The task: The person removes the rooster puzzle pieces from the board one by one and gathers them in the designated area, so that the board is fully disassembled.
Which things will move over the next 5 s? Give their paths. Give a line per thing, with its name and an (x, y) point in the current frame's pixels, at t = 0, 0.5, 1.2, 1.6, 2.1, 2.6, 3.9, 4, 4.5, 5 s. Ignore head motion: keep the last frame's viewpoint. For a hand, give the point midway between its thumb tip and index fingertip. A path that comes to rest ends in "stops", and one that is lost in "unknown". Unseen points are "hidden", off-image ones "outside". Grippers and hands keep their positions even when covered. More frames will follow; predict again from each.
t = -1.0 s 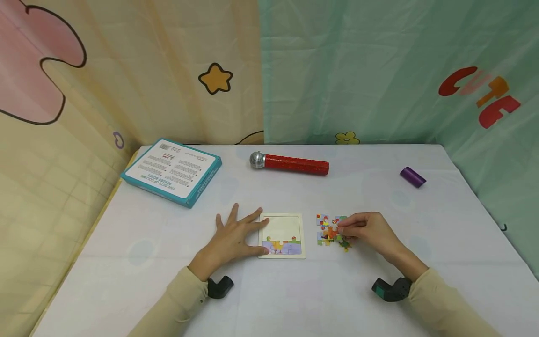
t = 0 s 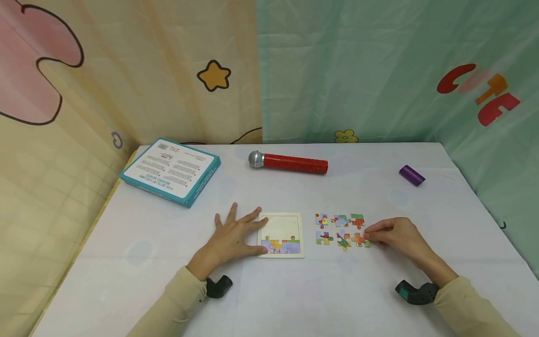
purple and pink corner puzzle piece: (265, 244) (265, 244) (265, 244) (265, 244) (265, 244) (266, 246) (266, 254) (266, 252) (285, 244) (321, 257)
right hand: (364, 236) (364, 237) (356, 228) (306, 235) (272, 243) (272, 246) (269, 260) (267, 256) (289, 245) (326, 258)

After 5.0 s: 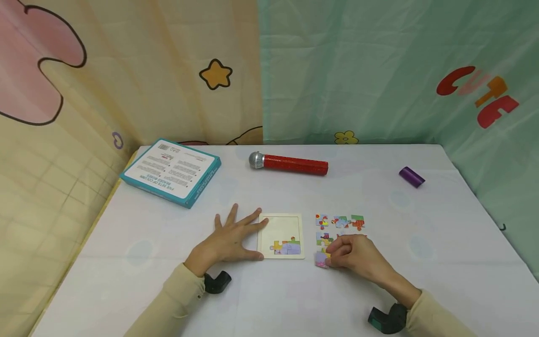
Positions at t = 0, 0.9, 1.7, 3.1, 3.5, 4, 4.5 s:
yellow and purple puzzle piece: (278, 247) (278, 247) (278, 247) (278, 247) (279, 247) (286, 248) (334, 255)
right hand: (326, 259) (328, 259) (329, 257) (285, 249) (284, 248) (292, 246) (341, 253)

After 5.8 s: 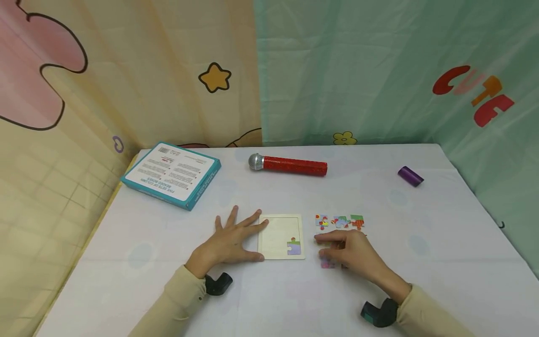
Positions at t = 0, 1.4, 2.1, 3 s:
purple and green corner puzzle piece: (294, 248) (294, 247) (302, 246) (369, 261)
right hand: (316, 249) (295, 244) (307, 241) (368, 254)

